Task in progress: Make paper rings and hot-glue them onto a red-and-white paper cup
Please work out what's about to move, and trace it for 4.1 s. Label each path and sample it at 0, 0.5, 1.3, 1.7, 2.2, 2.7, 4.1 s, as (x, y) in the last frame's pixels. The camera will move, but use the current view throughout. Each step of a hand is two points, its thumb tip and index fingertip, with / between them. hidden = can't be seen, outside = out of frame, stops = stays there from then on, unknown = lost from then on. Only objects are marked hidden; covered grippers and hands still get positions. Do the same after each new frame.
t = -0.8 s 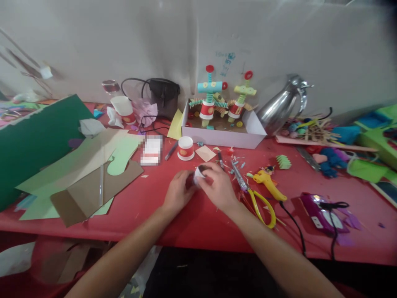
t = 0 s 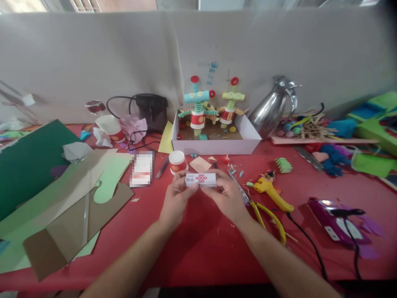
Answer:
white cardboard tube with red print: (201, 179) (199, 178) (204, 176) (201, 176) (203, 180) (193, 187) (193, 187)
left hand: (198, 183)/(198, 181) (196, 187)/(195, 184) (193, 182)/(196, 180) (191, 180)/(192, 179) (191, 180)/(195, 179) (177, 173)/(181, 175) (178, 178)/(176, 170)
right hand: (203, 184)/(199, 180) (203, 182)/(206, 189) (204, 184)/(203, 186) (201, 183)/(202, 187) (198, 190)/(205, 175) (194, 203)/(202, 166) (213, 185)/(212, 174)

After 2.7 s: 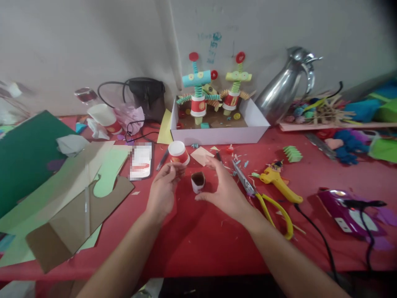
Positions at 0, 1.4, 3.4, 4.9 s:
white cardboard tube with red print: (198, 182) (198, 182) (192, 195) (321, 181)
long peach paper strip: (71, 178) (71, 178) (80, 176) (169, 223)
left hand: (176, 166)/(181, 167) (177, 171)/(175, 162) (60, 194)/(54, 191) (191, 242)/(187, 220)
right hand: (196, 195)/(204, 157) (215, 177)/(214, 165) (196, 189)/(200, 171) (325, 177)/(326, 158)

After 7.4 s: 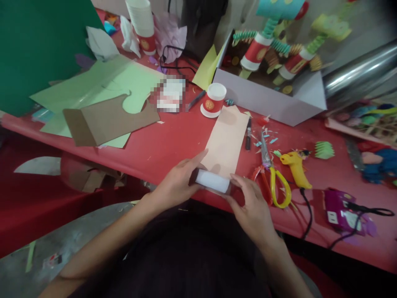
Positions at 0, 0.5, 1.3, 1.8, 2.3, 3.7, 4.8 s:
white cardboard tube with red print: (213, 181) (212, 181) (205, 178) (179, 147) (149, 112) stops
long peach paper strip: (225, 145) (225, 145) (225, 145) (225, 145) (234, 152) (202, 161) (193, 164)
right hand: (226, 193)/(230, 176) (227, 194)/(233, 174) (227, 197)/(232, 177) (205, 193)/(209, 183) (230, 199)/(221, 193) (233, 185)/(230, 186) (232, 184)/(225, 180)

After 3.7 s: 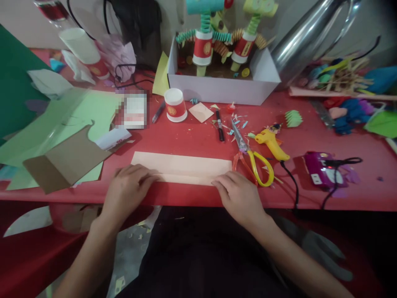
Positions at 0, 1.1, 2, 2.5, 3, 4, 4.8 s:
long peach paper strip: (182, 168) (174, 173) (175, 174) (171, 173) (182, 171) (176, 175) (173, 176)
left hand: (156, 176)/(157, 178) (137, 181)/(127, 187) (166, 204)/(167, 184) (173, 214)/(172, 196) (157, 199)/(155, 181) (130, 193)/(132, 195) (131, 190)/(132, 178)
right hand: (216, 182)/(214, 184) (215, 181)/(209, 179) (197, 205)/(194, 184) (197, 204)/(193, 184) (208, 207)/(209, 186) (215, 185)/(215, 189) (218, 180)/(214, 180)

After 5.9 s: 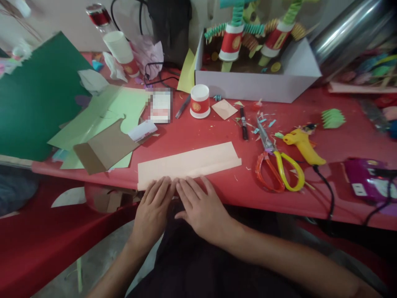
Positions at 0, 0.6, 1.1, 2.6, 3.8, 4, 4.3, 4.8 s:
white cardboard tube with red print: (143, 131) (143, 131) (143, 131) (156, 128) (205, 145) (205, 144) (205, 143) (170, 121)
long peach paper strip: (189, 165) (186, 165) (186, 164) (171, 169) (181, 173) stops
left hand: (169, 200)/(177, 180) (160, 197)/(166, 183) (153, 182)/(151, 180) (156, 134)/(161, 121) (197, 148)/(209, 134) (196, 146)/(211, 131) (195, 144)/(211, 129) (169, 128)/(175, 113)
right hand: (175, 213)/(175, 184) (229, 182)/(225, 171) (232, 163)/(235, 163) (192, 170)/(193, 153) (205, 165)/(202, 159) (205, 166)/(201, 160) (205, 171)/(202, 159) (205, 170)/(202, 157)

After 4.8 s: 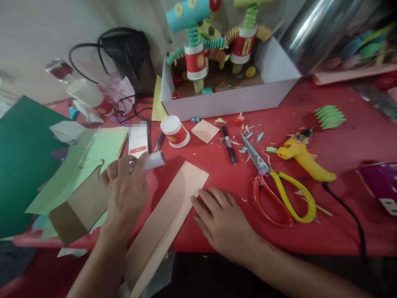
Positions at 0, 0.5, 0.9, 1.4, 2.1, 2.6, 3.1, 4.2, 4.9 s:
white cardboard tube with red print: (151, 161) (144, 168) stops
long peach paper strip: (167, 219) (177, 193) (183, 202) (187, 201) (203, 190) (222, 180) (227, 174) (227, 175) (231, 176)
scissors with red and yellow handles: (265, 170) (265, 170) (265, 170) (273, 176) (312, 269) outside outside outside outside
left hand: (149, 171)/(153, 153) (183, 265)/(191, 244) (155, 256)/(149, 237) (171, 260)/(159, 235) (194, 261)/(194, 243) (258, 255)/(269, 236) (272, 245)/(271, 215) (265, 241)/(273, 218) (262, 242)/(273, 226)
right hand: (196, 216)/(192, 197) (202, 187)/(201, 170) (262, 197)/(259, 176) (283, 202)/(280, 179) outside/(310, 297) outside/(327, 297) outside outside outside

